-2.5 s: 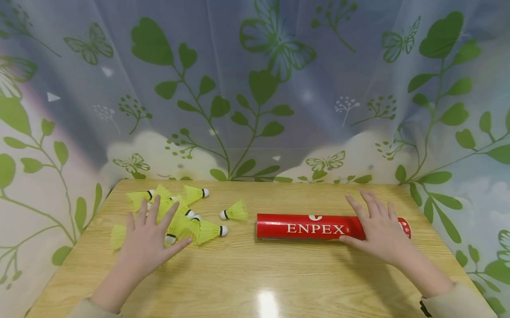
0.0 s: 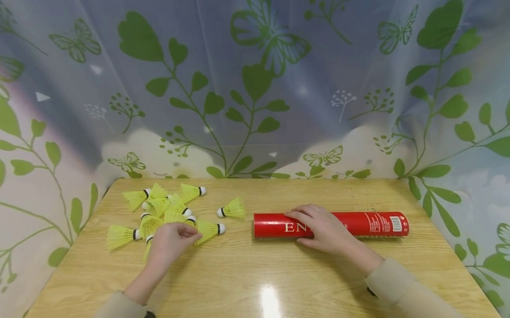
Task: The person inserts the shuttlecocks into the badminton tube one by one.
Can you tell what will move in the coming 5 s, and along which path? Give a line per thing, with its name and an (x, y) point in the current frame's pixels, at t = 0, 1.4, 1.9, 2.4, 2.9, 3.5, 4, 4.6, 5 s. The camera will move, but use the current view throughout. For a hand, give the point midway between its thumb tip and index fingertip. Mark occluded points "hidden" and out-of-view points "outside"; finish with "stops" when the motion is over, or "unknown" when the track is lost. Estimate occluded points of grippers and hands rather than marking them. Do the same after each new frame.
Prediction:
red ENPEX shuttlecock tube: (331, 224) (326, 210) (326, 202) (324, 195) (323, 193) stops
yellow shuttlecock: (209, 230) (214, 216) (217, 198) (235, 179) (255, 178) (271, 183) stops
left hand: (203, 232) (206, 214) (209, 195) (223, 176) (244, 174) (266, 183) (276, 189) (278, 188) (268, 184)
right hand: (289, 224) (300, 209) (304, 199) (305, 194) (306, 191) stops

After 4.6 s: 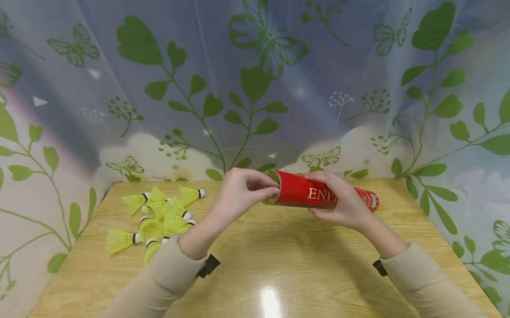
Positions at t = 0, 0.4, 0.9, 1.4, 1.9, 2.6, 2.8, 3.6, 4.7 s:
yellow shuttlecock: (187, 236) (187, 236) (187, 236) (187, 236) (187, 236) (187, 236) (186, 234) (186, 229) (214, 194)
left hand: (277, 189) (267, 185) (244, 185) (211, 196) (190, 213) (183, 228) (183, 230) (182, 220) (205, 182)

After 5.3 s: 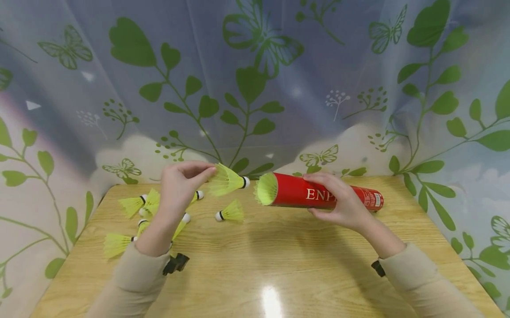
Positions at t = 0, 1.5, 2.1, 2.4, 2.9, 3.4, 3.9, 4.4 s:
yellow shuttlecock: (228, 181) (267, 188) (269, 189) (268, 190) (269, 186) stops
left hand: (219, 167) (261, 176) (265, 179) (265, 179) (263, 175) (264, 176) (249, 175) (211, 185)

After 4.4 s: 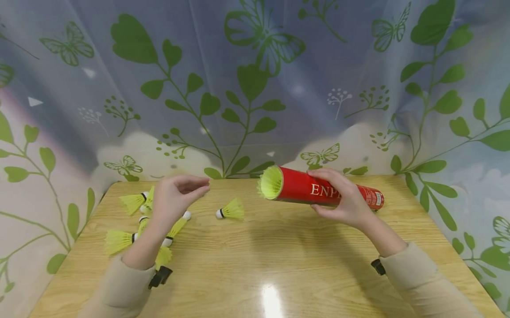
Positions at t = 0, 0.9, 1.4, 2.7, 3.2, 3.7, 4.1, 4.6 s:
yellow shuttlecock: (163, 255) (163, 255) (163, 255) (149, 251) (135, 247) (142, 227) (163, 206) (193, 187)
left hand: (211, 183) (163, 222) (153, 241) (147, 243) (134, 229) (136, 211) (159, 194) (189, 175)

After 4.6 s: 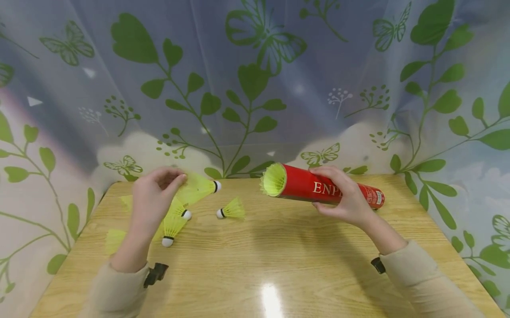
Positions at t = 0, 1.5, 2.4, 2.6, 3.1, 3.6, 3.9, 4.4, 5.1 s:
yellow shuttlecock: (198, 187) hidden (272, 182) (272, 181) stops

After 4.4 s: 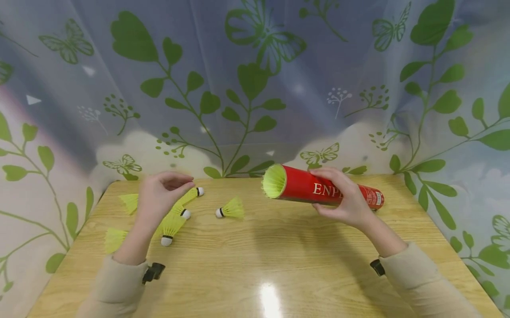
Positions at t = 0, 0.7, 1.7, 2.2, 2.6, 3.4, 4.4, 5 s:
yellow shuttlecock: (116, 239) (116, 239) (116, 239) (116, 239) (122, 238) (114, 237) (141, 201) (179, 179)
left hand: (197, 180) (141, 204) (106, 233) (113, 238) (117, 237) (109, 234) (134, 199) (172, 179)

